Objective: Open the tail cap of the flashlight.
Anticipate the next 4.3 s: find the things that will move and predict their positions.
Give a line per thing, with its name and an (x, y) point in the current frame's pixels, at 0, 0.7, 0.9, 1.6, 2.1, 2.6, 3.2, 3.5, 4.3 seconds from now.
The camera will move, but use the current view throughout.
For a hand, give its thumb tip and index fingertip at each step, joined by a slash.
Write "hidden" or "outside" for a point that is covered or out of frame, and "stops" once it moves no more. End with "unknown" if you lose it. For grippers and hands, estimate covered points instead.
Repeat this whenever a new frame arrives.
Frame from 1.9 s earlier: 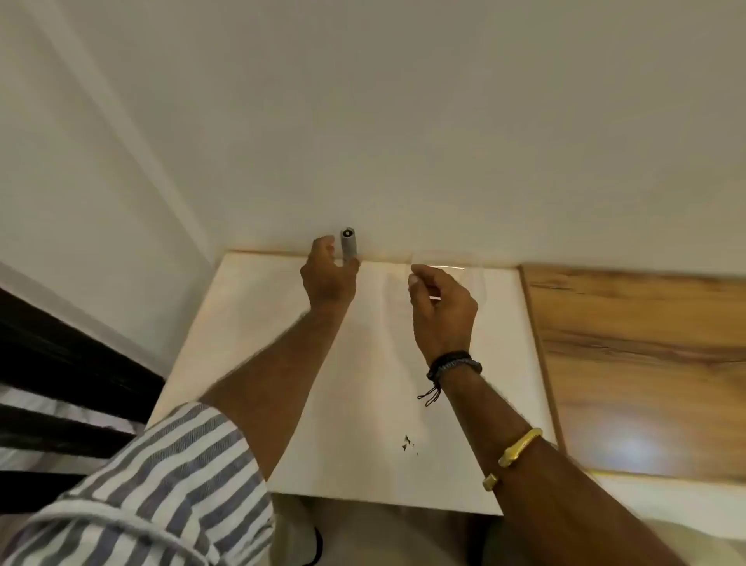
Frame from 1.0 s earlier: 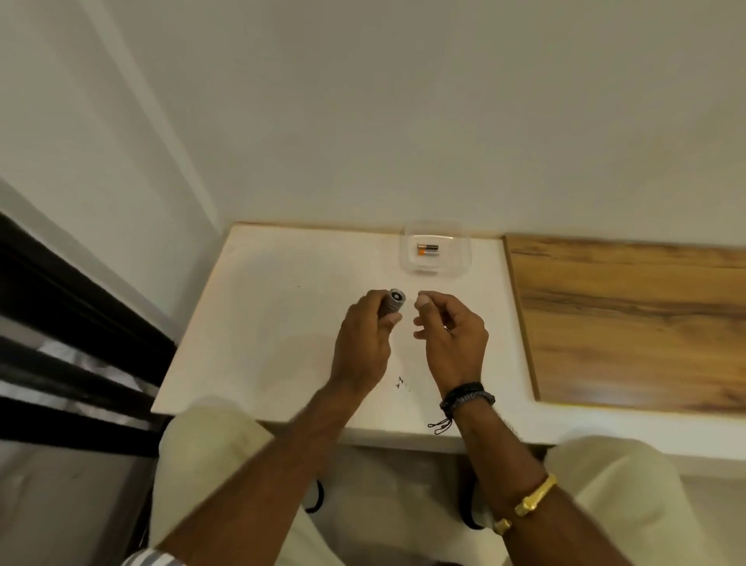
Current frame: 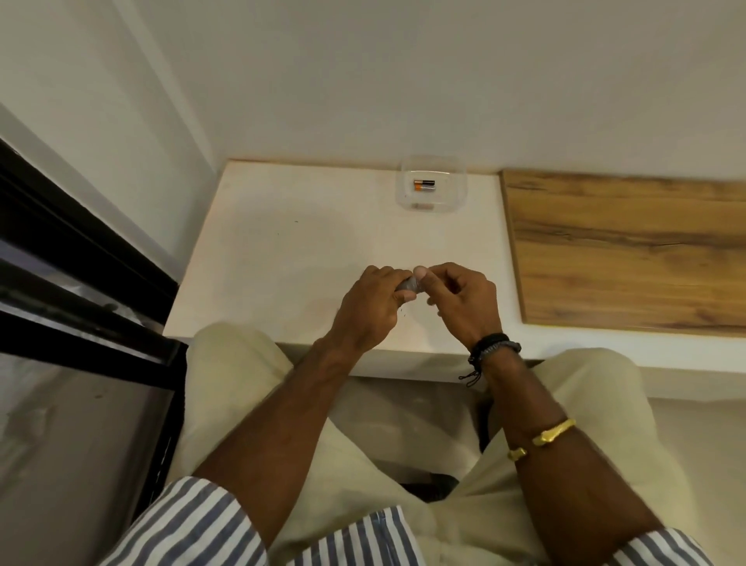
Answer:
grey flashlight tail cap: (416, 284) (412, 286) (415, 288) (416, 287) (414, 289) (415, 291) (414, 293) (418, 294) (449, 283)
right hand: (421, 268)/(420, 278) (415, 276)/(419, 268) (420, 279)/(418, 282) (413, 284)/(417, 266) (416, 281)/(419, 271) (414, 281)/(419, 274) (417, 282)/(417, 286) (420, 300)/(415, 283) (445, 292)/(449, 277)

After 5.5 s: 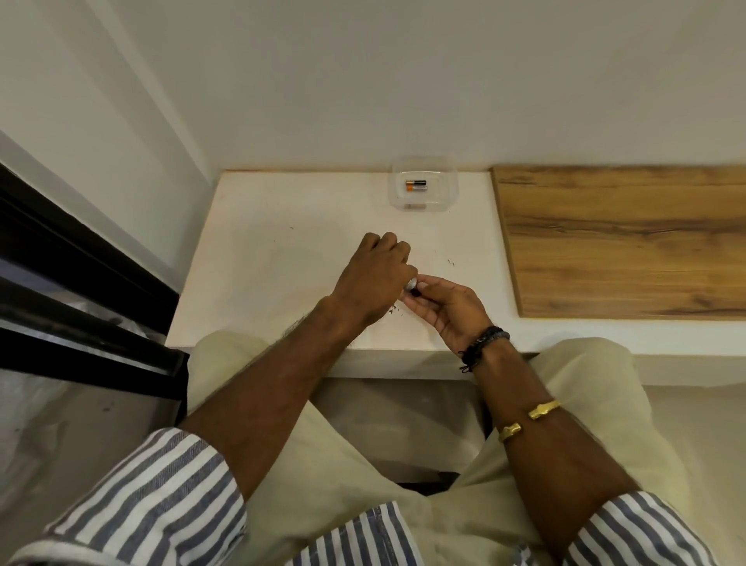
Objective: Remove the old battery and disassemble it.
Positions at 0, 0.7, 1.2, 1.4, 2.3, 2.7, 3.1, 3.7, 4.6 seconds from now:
black battery holder: (413, 288) (428, 272) (428, 269) (426, 267) (393, 294) (395, 302) (401, 298) (407, 299) (415, 302)
left hand: (402, 270)/(411, 269) (370, 261)/(369, 247) (370, 262)/(365, 241) (362, 252)/(345, 227) (391, 288)/(394, 278) (395, 293)/(396, 289) (397, 293)/(402, 279) (402, 298)/(407, 281) (407, 303)/(412, 282)
right hand: (419, 291)/(408, 281) (437, 277)/(435, 270) (437, 275)/(436, 268) (436, 274)/(436, 267) (406, 303)/(405, 299) (405, 303)/(403, 288) (418, 290)/(416, 282) (414, 294)/(407, 285) (423, 306)/(414, 287)

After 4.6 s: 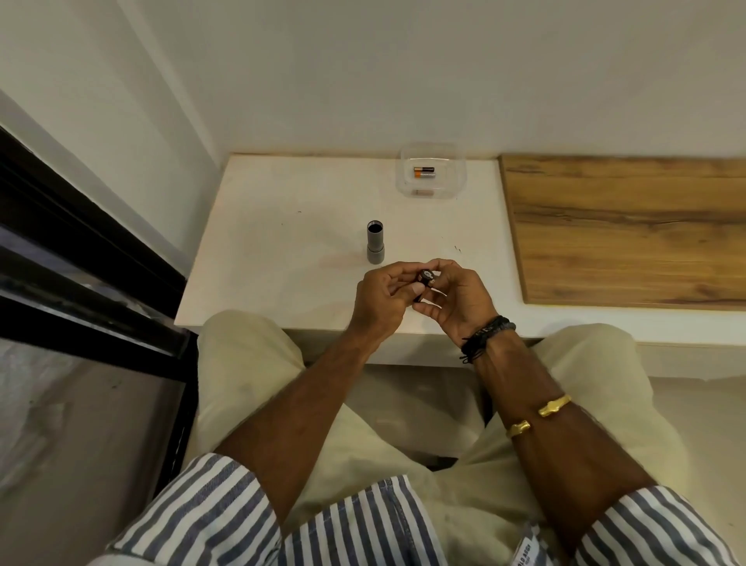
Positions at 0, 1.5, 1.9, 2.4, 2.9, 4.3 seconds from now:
black battery holder: (423, 284) (407, 278) (410, 277) (413, 280) stops
right hand: (431, 288)/(422, 270) (461, 268)/(464, 267) (451, 259)/(450, 256) (418, 278)/(417, 269) (422, 289)/(429, 276) (418, 282)/(415, 276)

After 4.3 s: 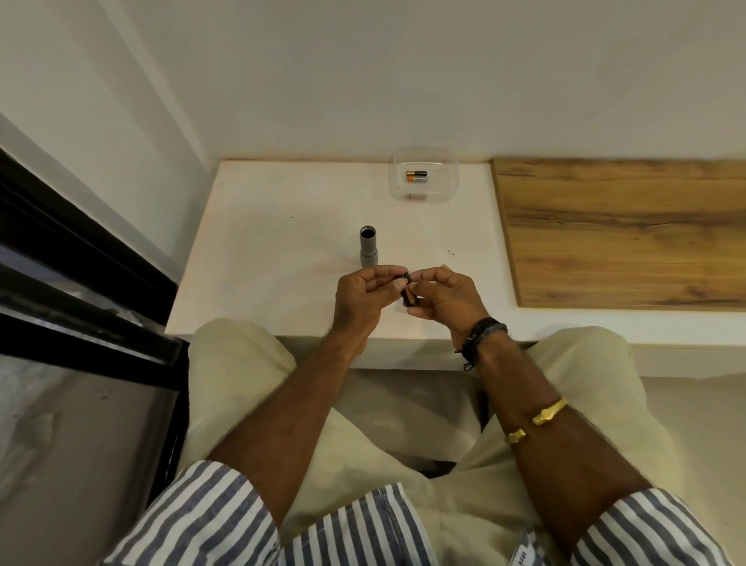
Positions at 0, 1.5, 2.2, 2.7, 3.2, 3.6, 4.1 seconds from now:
black battery holder: (407, 291) (409, 288) (405, 275) (409, 274) (407, 273) (403, 277) (408, 280)
copper-colored battery: (410, 294) (406, 279) (458, 267) stops
right hand: (411, 286)/(408, 281) (413, 281)/(409, 273) (462, 271)/(462, 264) (459, 263)/(459, 257) (416, 272)/(414, 258) (408, 273)/(405, 261) (413, 275)/(409, 267)

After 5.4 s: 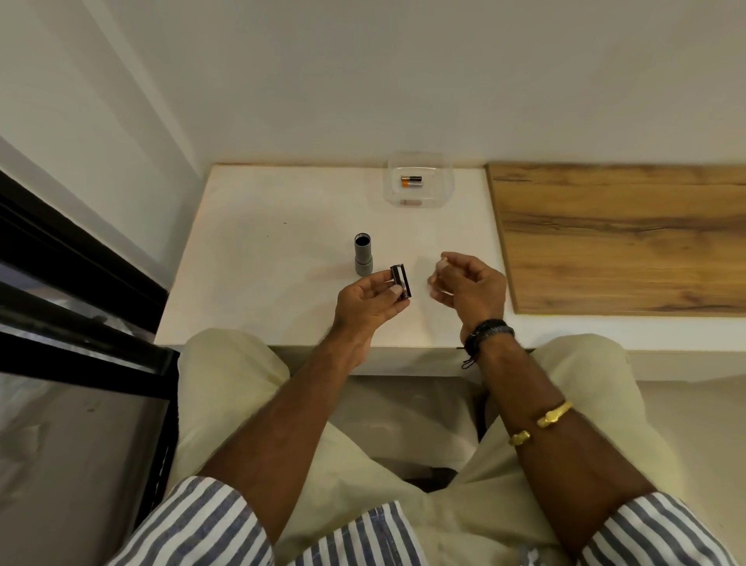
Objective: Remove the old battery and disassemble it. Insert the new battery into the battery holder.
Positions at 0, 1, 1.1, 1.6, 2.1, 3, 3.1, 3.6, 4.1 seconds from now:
black battery holder: (401, 281) (401, 279) (402, 272) (365, 185) (349, 186) (372, 214) (382, 231) (409, 281) (406, 281)
copper-colored battery: (438, 270) (459, 278) stops
copper and black battery: (411, 177) (411, 177) (411, 177) (411, 177) (406, 176) (418, 213) (422, 228) (425, 271) (409, 279)
left hand: (400, 290)/(397, 278) (398, 288)/(398, 277) (398, 282)/(399, 270) (361, 193)/(361, 185) (345, 192)/(346, 188) (366, 222)/(369, 214) (377, 240)/(378, 231) (405, 287)/(405, 267) (400, 288)/(399, 265)
right hand: (441, 268)/(441, 260) (468, 278)/(461, 270) (468, 273)/(462, 262) (431, 195)/(427, 187) (411, 194)/(405, 195) (421, 211)/(417, 201) (424, 224)/(424, 214) (431, 265)/(435, 254) (413, 278)/(414, 266)

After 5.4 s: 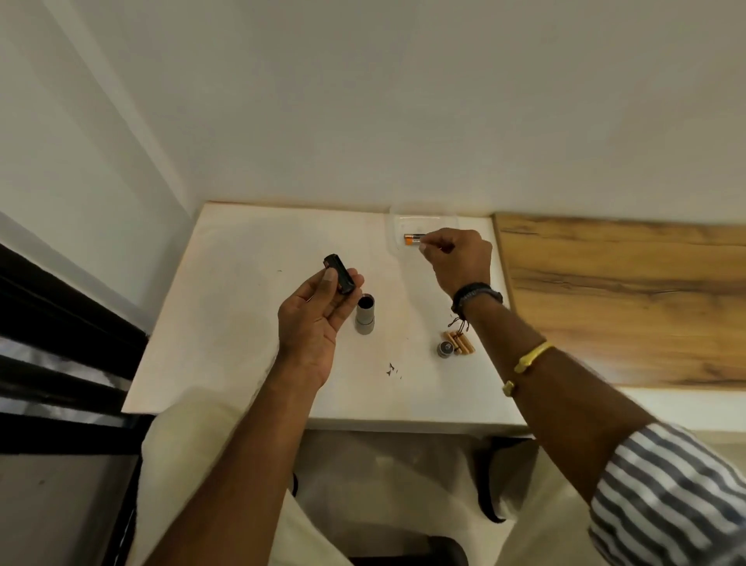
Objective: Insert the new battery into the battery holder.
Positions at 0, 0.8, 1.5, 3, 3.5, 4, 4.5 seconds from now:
black battery holder: (339, 274) (340, 277) (396, 344) (363, 315) (342, 297) (340, 298) (359, 309)
orange and silver battery: (414, 243) (414, 234) (427, 325) (361, 314) (345, 296) hidden hidden
left hand: (330, 275)/(340, 269) (329, 278)/(341, 267) (394, 340)/(397, 314) (353, 311)/(357, 301) (328, 296)/(336, 285) (327, 296)/(336, 285) (351, 307)/(356, 289)
right hand: (424, 244)/(422, 240) (418, 233)/(415, 232) (434, 323)/(438, 304) (413, 320)/(409, 308) (420, 242)/(418, 236) (418, 238)/(418, 234) (425, 234)/(416, 214)

